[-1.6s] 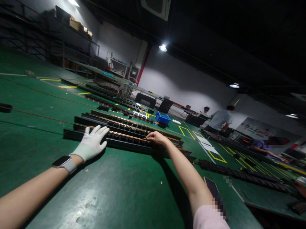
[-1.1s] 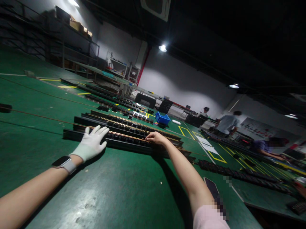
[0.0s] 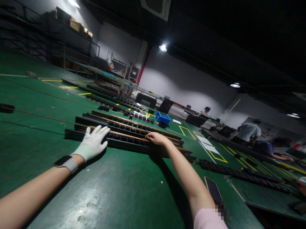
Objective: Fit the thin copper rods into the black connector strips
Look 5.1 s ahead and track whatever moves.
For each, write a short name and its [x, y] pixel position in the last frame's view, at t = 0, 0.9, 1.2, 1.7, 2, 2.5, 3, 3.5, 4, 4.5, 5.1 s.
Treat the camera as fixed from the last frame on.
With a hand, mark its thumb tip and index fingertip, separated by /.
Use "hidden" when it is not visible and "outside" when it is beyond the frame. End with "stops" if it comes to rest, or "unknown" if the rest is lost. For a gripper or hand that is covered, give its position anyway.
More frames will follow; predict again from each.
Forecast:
left hand: [107, 141]/[110, 129] [106, 141]/[110, 129] [104, 137]/[104, 125] [103, 137]/[102, 125] [108, 139]/[109, 128] stops
right hand: [149, 138]/[145, 138] [116, 141]/[118, 132] [117, 141]/[118, 132] [118, 141]/[118, 132] [118, 141]/[118, 133] [103, 138]/[109, 130] [104, 137]/[110, 130] [112, 138]/[116, 130] [116, 140]/[120, 132] [122, 142]/[124, 132] [126, 142]/[129, 132]

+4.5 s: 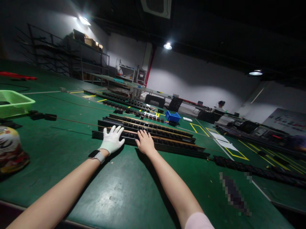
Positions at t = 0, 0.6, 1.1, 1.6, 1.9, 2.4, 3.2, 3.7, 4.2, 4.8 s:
right hand: [136, 140]/[137, 131] [140, 140]/[141, 131] [139, 142]/[142, 144] [179, 133]/[179, 129] [202, 146]/[202, 136] [195, 154]/[190, 141] [186, 152]/[180, 139] [181, 150]/[176, 138] [177, 150]/[173, 138] [174, 149]/[169, 136]

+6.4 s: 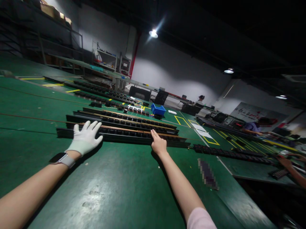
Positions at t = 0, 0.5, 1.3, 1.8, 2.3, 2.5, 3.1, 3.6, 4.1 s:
left hand: [102, 135]/[101, 123] [102, 135]/[101, 123] [97, 130]/[93, 117] [96, 132]/[92, 121] [96, 131]/[91, 120] [96, 132]/[92, 121] [94, 130]/[87, 118] [97, 132]/[93, 121] [104, 134]/[101, 122]

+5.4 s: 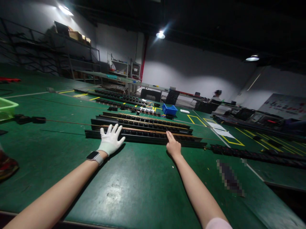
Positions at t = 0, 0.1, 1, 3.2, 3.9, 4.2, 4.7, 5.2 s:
left hand: [124, 137]/[122, 126] [124, 137]/[122, 126] [129, 138]/[128, 127] [151, 154]/[153, 147] [131, 140]/[131, 128] stops
right hand: [170, 143]/[166, 131] [170, 143]/[166, 131] [170, 144]/[166, 131] [149, 161]/[129, 149] [134, 139]/[135, 128] [147, 137]/[145, 125] [189, 143]/[187, 130] [189, 144]/[185, 131]

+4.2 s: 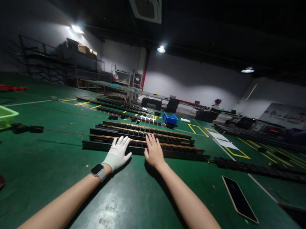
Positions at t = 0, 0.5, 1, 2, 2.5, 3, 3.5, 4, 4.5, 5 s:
left hand: [130, 152]/[131, 139] [131, 151]/[130, 139] [130, 151]/[130, 139] [130, 151]/[130, 139] [129, 150]/[130, 139] [129, 150]/[130, 139] [129, 150]/[130, 139] [129, 150]/[130, 139] [128, 149]/[129, 138] [145, 171]/[140, 173]
right hand: [146, 149]/[145, 136] [191, 156]/[188, 141] [191, 157]/[186, 142] [180, 154]/[175, 140] [175, 153]/[170, 140] [172, 152]/[166, 139] [165, 151]/[160, 140] [167, 153]/[169, 158] [177, 147]/[178, 152] [147, 169]/[156, 171]

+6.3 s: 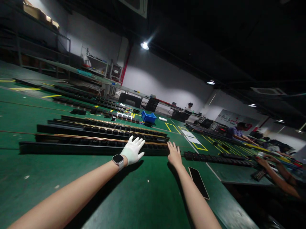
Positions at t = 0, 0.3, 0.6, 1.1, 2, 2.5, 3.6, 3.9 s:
left hand: [144, 153]/[146, 142] [144, 154]/[145, 142] [143, 154]/[146, 142] [143, 154]/[145, 142] [140, 157]/[145, 142] [140, 156]/[145, 142] stops
right hand: [172, 157]/[167, 143] [171, 155]/[167, 142] [167, 152]/[162, 139] [158, 153]/[153, 140] [153, 153]/[147, 141] [149, 152]/[147, 141] stops

